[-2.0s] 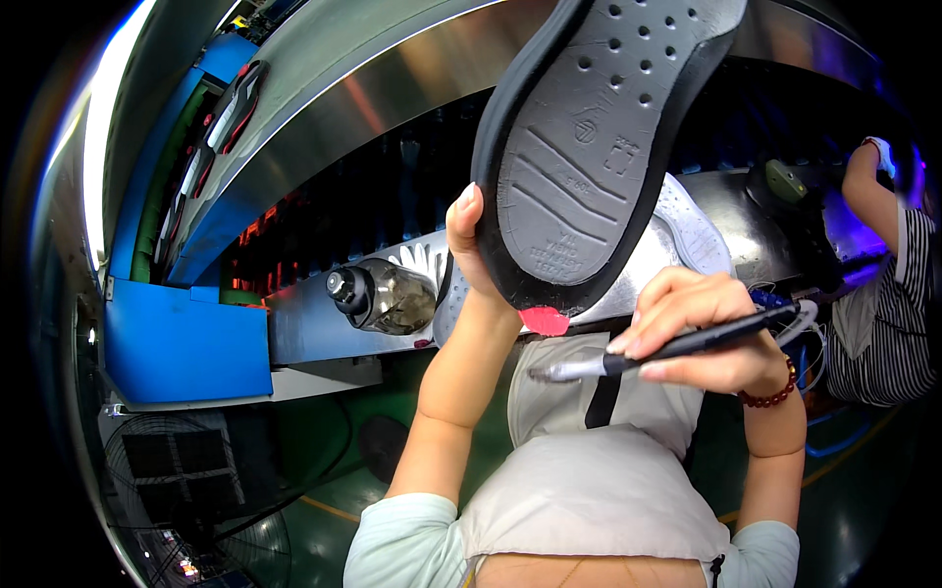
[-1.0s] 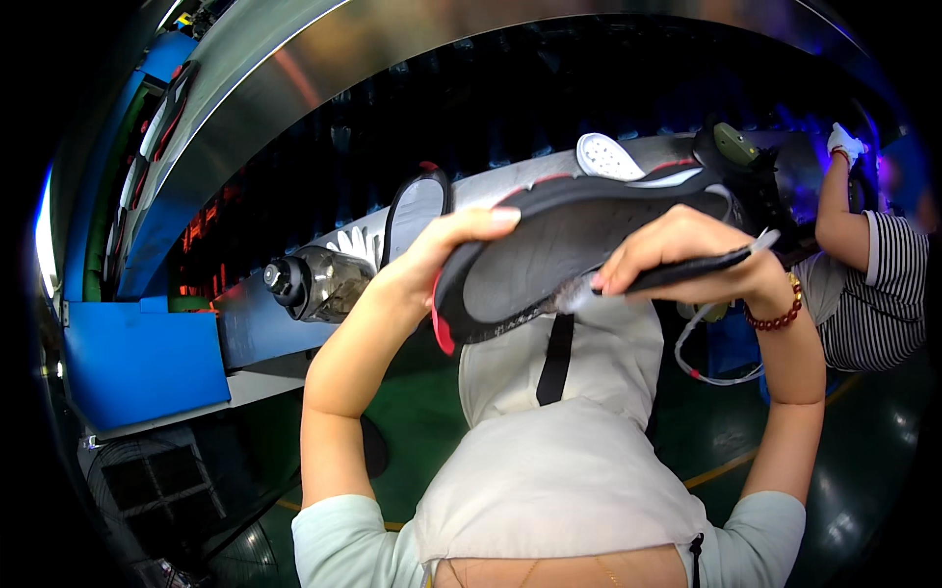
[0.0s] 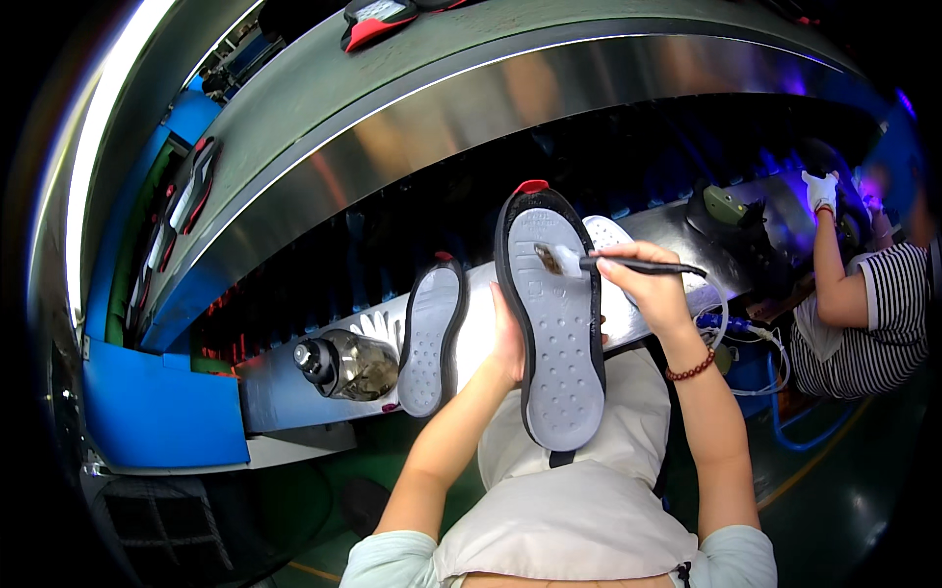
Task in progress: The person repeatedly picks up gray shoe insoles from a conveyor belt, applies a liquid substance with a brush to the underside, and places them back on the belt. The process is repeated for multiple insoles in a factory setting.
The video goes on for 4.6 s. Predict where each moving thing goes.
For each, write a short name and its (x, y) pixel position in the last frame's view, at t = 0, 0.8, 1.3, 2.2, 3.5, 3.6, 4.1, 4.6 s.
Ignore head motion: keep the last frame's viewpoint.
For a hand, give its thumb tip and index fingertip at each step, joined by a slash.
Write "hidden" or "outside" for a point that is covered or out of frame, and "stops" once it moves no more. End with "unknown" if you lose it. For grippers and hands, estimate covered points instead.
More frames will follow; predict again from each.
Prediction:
black-handled glue brush: (618, 265) (613, 326) (620, 336) (619, 371) (699, 347) (688, 319) (703, 311) (667, 309)
gray shoe sole with black and red rim: (552, 316) (548, 309) (492, 271) (538, 227) (572, 328) (574, 326) (561, 331) (557, 285)
left hand: (490, 278)/(587, 289) (466, 278)/(549, 260) (400, 275)/(503, 208) (449, 312)/(516, 264) (488, 323)/(503, 326) (482, 324)/(500, 326) (469, 354)/(500, 342) (484, 323)/(527, 309)
right hand: (603, 269)/(598, 255) (583, 350)/(572, 327) (610, 355)/(603, 335) (614, 394)/(605, 371) (679, 364)/(667, 353) (680, 337)/(666, 323) (688, 338)/(673, 318) (645, 324)/(639, 304)

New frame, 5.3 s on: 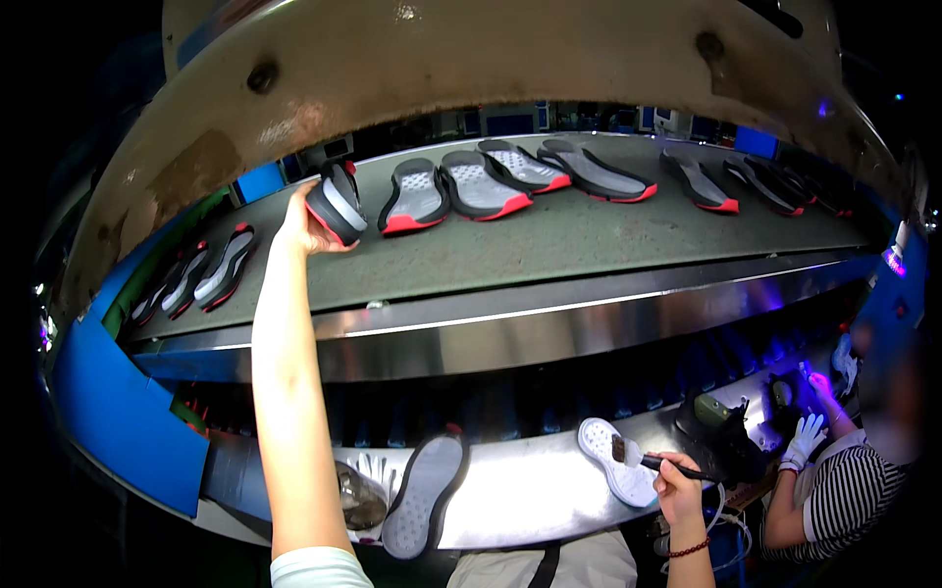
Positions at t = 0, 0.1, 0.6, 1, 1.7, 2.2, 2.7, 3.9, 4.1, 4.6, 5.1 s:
black-handled glue brush: (658, 463) (662, 464) (674, 470) (688, 470) (662, 481) (664, 494) (651, 487) (656, 474) (619, 483) (579, 446) (607, 464)
gray shoe sole with black and red rim: (337, 203) (355, 198) (431, 180) (482, 161) (440, 206) stops
gray shoe sole with black and red rim: (415, 197) (415, 197) (415, 197) (415, 197) (415, 197) (415, 197) (529, 179) (489, 477) (521, 479) (555, 488) (544, 498)
left hand: (321, 179)/(347, 190) (339, 172)/(362, 189) (423, 147)/(437, 173) (457, 139)/(484, 150) (523, 209)/(518, 159) (457, 222)/(398, 156) (519, 223)/(514, 209) (476, 461)/(505, 453) (471, 460)/(525, 452) (508, 462)/(558, 447) (494, 462)/(549, 443)
right hand: (663, 464)/(660, 456) (665, 466)/(662, 458) (680, 471)/(678, 464) (694, 471)/(692, 464) (670, 484)/(668, 476) (661, 493)/(659, 485) (653, 483)/(646, 474) (656, 476)/(656, 464) (620, 488)/(615, 476) (565, 454)/(566, 443) (597, 472)/(594, 459)

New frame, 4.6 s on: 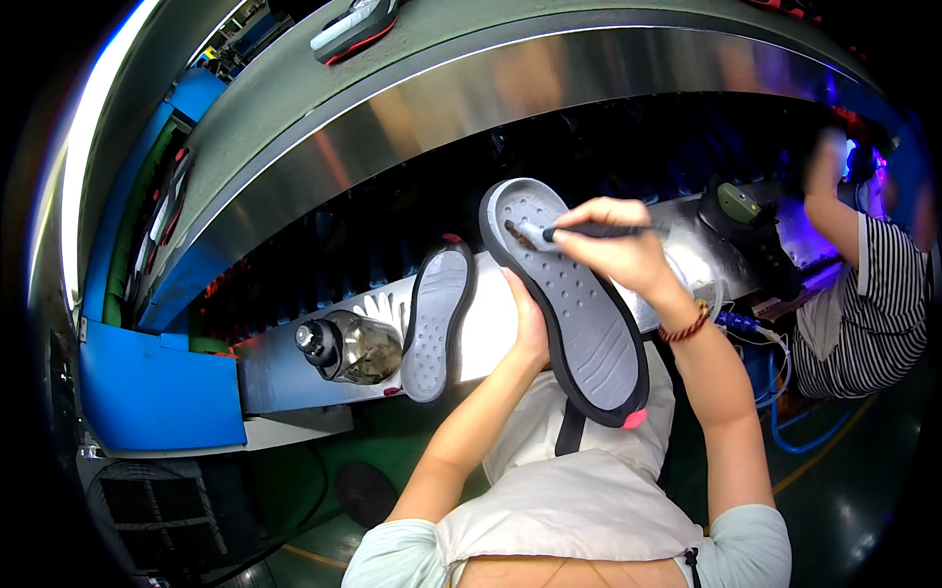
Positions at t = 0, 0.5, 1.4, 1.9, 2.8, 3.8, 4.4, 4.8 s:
black-handled glue brush: (577, 232) (615, 245) (638, 329) (637, 361) (625, 320) (682, 350) (714, 363) (649, 269)
gray shoe sole with black and red rim: (567, 301) (557, 312) (489, 260) (473, 241) (530, 194) (601, 312) (574, 316) (571, 284)
left hand: (499, 270)/(558, 247) (479, 271)/(543, 239) (382, 254)/(448, 196) (353, 228)/(418, 169) (423, 279)/(488, 222) (530, 277)/(568, 287) (451, 280)/(496, 279) (496, 258)/(576, 256)
right hand: (562, 243)/(561, 231) (605, 257)/(596, 238) (617, 352)/(607, 333) (630, 384)/(618, 367) (626, 338)/(624, 310) (648, 374)/(628, 365) (699, 390)/(689, 369) (633, 274)/(628, 259)

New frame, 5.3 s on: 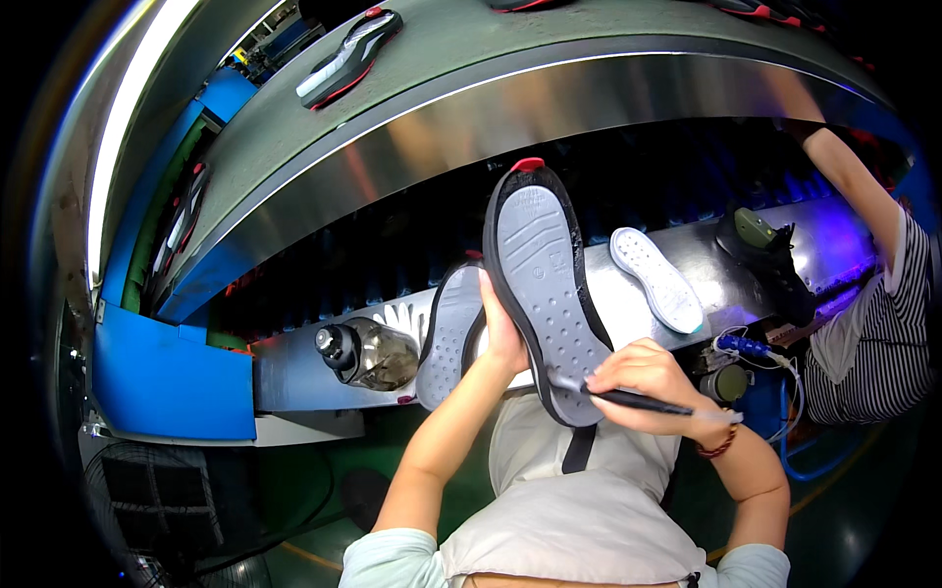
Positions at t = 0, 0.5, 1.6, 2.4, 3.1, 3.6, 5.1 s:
black-handled glue brush: (621, 397) (646, 321) (649, 342) (697, 396) (712, 339) (718, 253) (704, 319)
gray shoe sole with black and red rim: (548, 291) (556, 290) (558, 215) (614, 352) (589, 342) (613, 327) (309, 76)
gray shoe sole with black and red rim: (523, 4) (523, 4) (523, 4) (523, 4) (523, 4) (523, 4) outside
left hand: (474, 268)/(543, 255) (462, 271)/(536, 241) (463, 277)/(549, 223) (584, 318)/(605, 336) (503, 327)/(531, 330) (546, 327)/(585, 331) (507, 28)/(476, 30)
right hand: (601, 397)/(596, 387) (623, 354)/(616, 332) (652, 364)/(646, 337) (673, 416)/(660, 407) (699, 363)/(691, 347) (703, 259)/(697, 244) (714, 318)/(704, 305)

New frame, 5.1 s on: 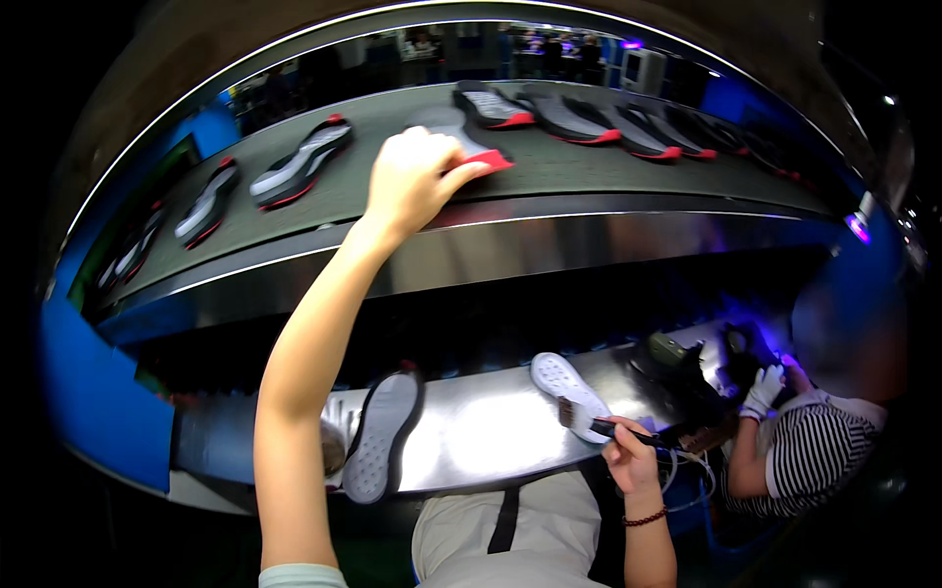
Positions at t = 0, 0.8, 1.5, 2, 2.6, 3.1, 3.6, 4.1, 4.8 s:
black-handled glue brush: (611, 429) (620, 421) (596, 431) (566, 370) (570, 388) (572, 435) (574, 422) (557, 464) (567, 476)
gray shoe sole with black and red rim: (459, 143) (408, 348) (491, 436) (528, 436) (517, 437) (510, 424) (500, 406) (498, 418) (473, 389)
left hand: (473, 174)/(448, 171) (374, 432)/(394, 383) (429, 394)/(488, 399) (462, 390)/(519, 385) (444, 393)/(494, 385) (434, 384)/(488, 367) (415, 378)/(460, 351) (427, 389)/(477, 371) (389, 370)/(458, 332)
right hand: (620, 428)/(611, 418) (627, 422)/(620, 413) (599, 437)/(596, 418) (550, 378)/(547, 365) (549, 407)/(545, 394) (554, 441)/(547, 425) (557, 448)/(550, 431) (552, 472)/(542, 460) (562, 487)/(556, 472)

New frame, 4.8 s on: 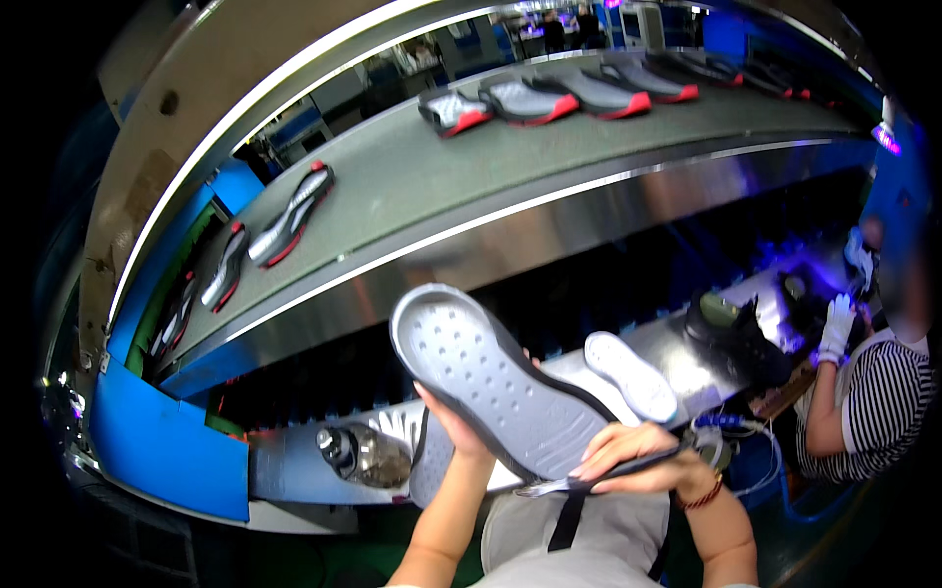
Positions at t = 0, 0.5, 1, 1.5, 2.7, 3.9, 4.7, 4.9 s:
black-handled glue brush: (603, 473) (624, 440) (635, 464) (617, 424) (590, 468) (617, 448) (664, 437) (643, 436)
gray shoe sole with black and red rim: (503, 391) (487, 367) (488, 348) (537, 301) (535, 317) (597, 368) (590, 416) (584, 411)
left hand: (415, 385)/(481, 335) (384, 369)/(442, 312) (380, 346)/(451, 300) (451, 393)/(511, 343) (447, 378)/(497, 342) (504, 364)/(553, 352) (519, 402)/(542, 400) (502, 408)/(532, 401)
right hand: (599, 485)/(590, 470) (616, 457)/(611, 445) (630, 474)/(622, 457) (606, 437)/(603, 421) (581, 468)/(576, 454) (616, 469)/(605, 451) (646, 457)/(630, 455) (635, 457)/(621, 448)

